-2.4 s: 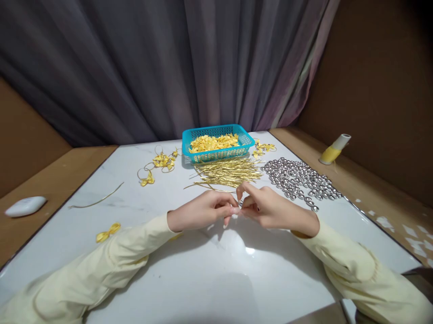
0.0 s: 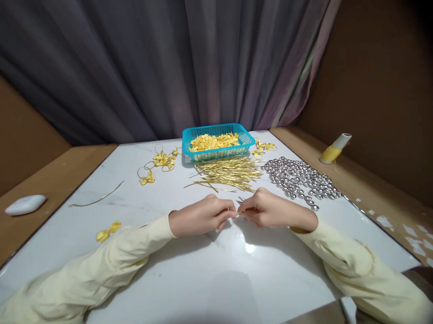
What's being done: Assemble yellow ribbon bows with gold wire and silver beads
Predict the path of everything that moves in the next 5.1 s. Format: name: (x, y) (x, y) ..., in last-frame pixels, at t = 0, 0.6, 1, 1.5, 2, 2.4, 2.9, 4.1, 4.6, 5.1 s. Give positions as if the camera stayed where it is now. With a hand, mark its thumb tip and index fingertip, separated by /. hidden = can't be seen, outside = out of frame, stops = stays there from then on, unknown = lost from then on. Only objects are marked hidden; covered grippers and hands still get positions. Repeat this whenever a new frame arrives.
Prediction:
black thread snips: (242, 202) (242, 202) (243, 205) (245, 198) (251, 199) (249, 196) (245, 198) (247, 198) (246, 198) (243, 197)
gold wire strand: (237, 213) (235, 217) (232, 217) (233, 209) (226, 194) (228, 197) (229, 196) (227, 200) stops
left hand: (235, 213)/(230, 226) (234, 217)/(229, 227) (232, 216)/(229, 224) (237, 205)/(238, 214) (227, 190)/(229, 193) (227, 190)/(229, 194) (228, 194)/(230, 200) (225, 189)/(226, 192) (223, 188)/(224, 191) (228, 193)/(230, 198)
right hand: (250, 214)/(245, 225) (247, 217)/(253, 228) (254, 211)/(261, 219) (258, 207)/(256, 205) (244, 191)/(247, 202) (239, 200)/(243, 201) (237, 198)/(238, 203) (239, 198)/(236, 204) (236, 197)/(236, 203) (237, 193)/(240, 202)

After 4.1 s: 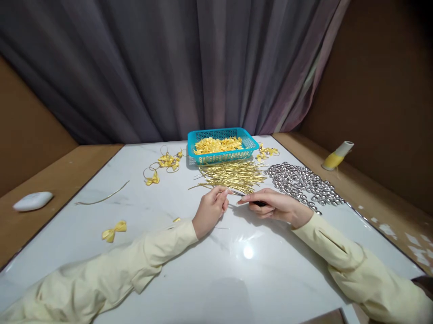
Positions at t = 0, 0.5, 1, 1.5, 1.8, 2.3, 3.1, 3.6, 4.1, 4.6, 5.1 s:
black thread snips: (253, 201) (252, 201) (249, 199) (248, 199) (248, 199) (254, 195) (252, 197) (251, 199) (250, 199) (253, 194) (243, 193)
gold wire strand: (233, 202) (231, 201) (232, 199) (232, 199) (232, 198) (235, 196) (234, 198) (233, 200) (233, 200) (235, 197) (224, 195)
left hand: (231, 191)/(232, 194) (230, 190)/(230, 193) (234, 195)/(236, 200) (234, 195)/(236, 200) (234, 195)/(236, 200) (234, 194)/(237, 198) (233, 194)/(236, 197) (234, 194)/(236, 198) (237, 196)/(239, 201) (236, 197)/(239, 201) (231, 186)/(234, 190)
right hand: (246, 200)/(242, 207) (243, 199)/(242, 205) (243, 195)/(246, 205) (242, 194)/(238, 203) (243, 194)/(239, 202) (245, 190)/(246, 202) (245, 193)/(240, 201) (243, 194)/(237, 203) (244, 195)/(240, 204) (247, 191)/(248, 197) (243, 195)/(246, 200)

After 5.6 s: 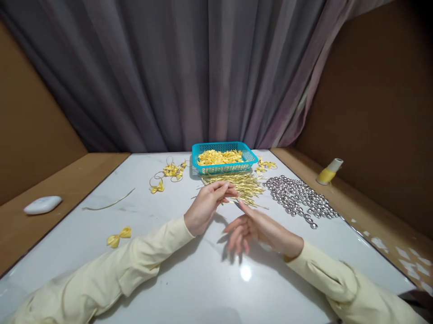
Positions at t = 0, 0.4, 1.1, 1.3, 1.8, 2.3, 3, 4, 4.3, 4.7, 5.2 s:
gold wire strand: (233, 200) (234, 199) (251, 221) (245, 221) (229, 225) (226, 220) (226, 229) (223, 229) (225, 234) stops
yellow ribbon bow: (182, 229) (182, 229) (182, 229) (182, 229) (183, 239) (206, 234) (215, 229) (211, 231) (211, 232) (214, 233) (215, 233)
left hand: (230, 184)/(235, 187) (235, 187)/(239, 193) (258, 260)/(270, 268) (237, 264)/(254, 258) (186, 238)/(180, 236) (211, 229)/(209, 230) (214, 230)/(221, 228) (212, 228)/(213, 231) (212, 229)/(220, 232) (214, 228)/(223, 231) (214, 228)/(218, 228)
right hand: (241, 200)/(228, 232) (233, 195)/(231, 202) (245, 204)/(243, 206) (241, 207)/(234, 207) (231, 225)/(231, 232) (227, 226)/(231, 238) (231, 229)/(230, 241) (232, 233)/(226, 237) (233, 236)/(226, 243) (234, 239)/(227, 245) (235, 241)/(226, 248)

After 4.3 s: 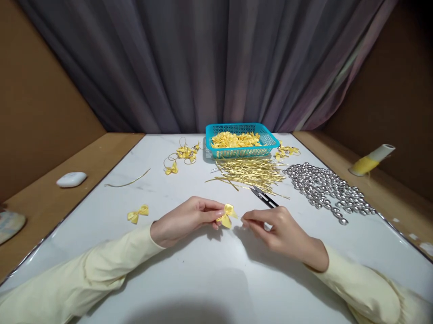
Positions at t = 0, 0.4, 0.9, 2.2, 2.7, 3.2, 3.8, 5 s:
yellow ribbon bow: (226, 216) (229, 217) (231, 218) (231, 219) (233, 216) (234, 211) (233, 214) (234, 210)
right hand: (250, 223)/(241, 228) (251, 225)/(242, 230) (251, 227)/(242, 234) (251, 232)/(245, 243) (251, 231)/(247, 243) (251, 228)/(247, 240) (252, 229)/(247, 241) (251, 223)/(247, 238)

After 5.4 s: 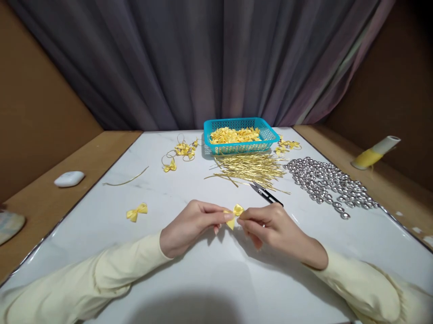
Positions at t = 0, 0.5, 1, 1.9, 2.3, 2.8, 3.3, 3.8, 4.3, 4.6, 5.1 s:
gold wire strand: (239, 218) (239, 217) (239, 217) (241, 222) (242, 220) (244, 229) (243, 223) (244, 225) (236, 210) (236, 211) (239, 212)
yellow ribbon bow: (234, 215) (235, 214) (234, 211) (234, 217) (234, 213) (235, 223) (233, 214) (228, 205) (231, 207) stops
left hand: (234, 218)/(236, 221) (235, 218)/(242, 218) (233, 213)/(237, 216) (234, 219)/(235, 221) (234, 217)/(238, 219) (235, 227)/(234, 234) (234, 217)/(235, 219) (230, 208)/(232, 209) (231, 208)/(234, 213) (230, 207)/(230, 218) (232, 209)/(229, 220)
right hand: (245, 222)/(247, 241) (246, 220)/(245, 237) (249, 222)/(245, 237) (251, 227)/(257, 248) (248, 225)/(251, 241) (249, 235)/(254, 247) (245, 226)/(249, 237) (236, 214)/(237, 229) (247, 218)/(237, 224) (249, 220)/(241, 228) (251, 220)/(245, 231)

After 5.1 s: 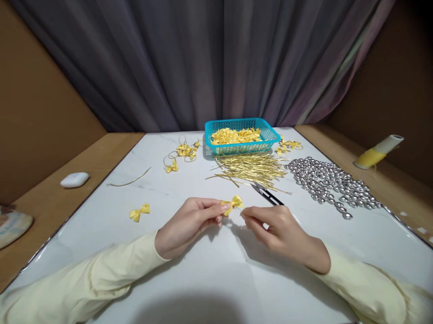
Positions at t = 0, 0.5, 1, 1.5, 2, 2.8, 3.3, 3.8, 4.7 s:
right hand: (252, 219)/(246, 231) (251, 220)/(245, 230) (252, 223)/(247, 234) (250, 222)/(253, 240) (242, 217)/(249, 237) (240, 214)/(249, 235) (239, 214)/(240, 233) (239, 216)/(240, 231) (240, 217)/(244, 234)

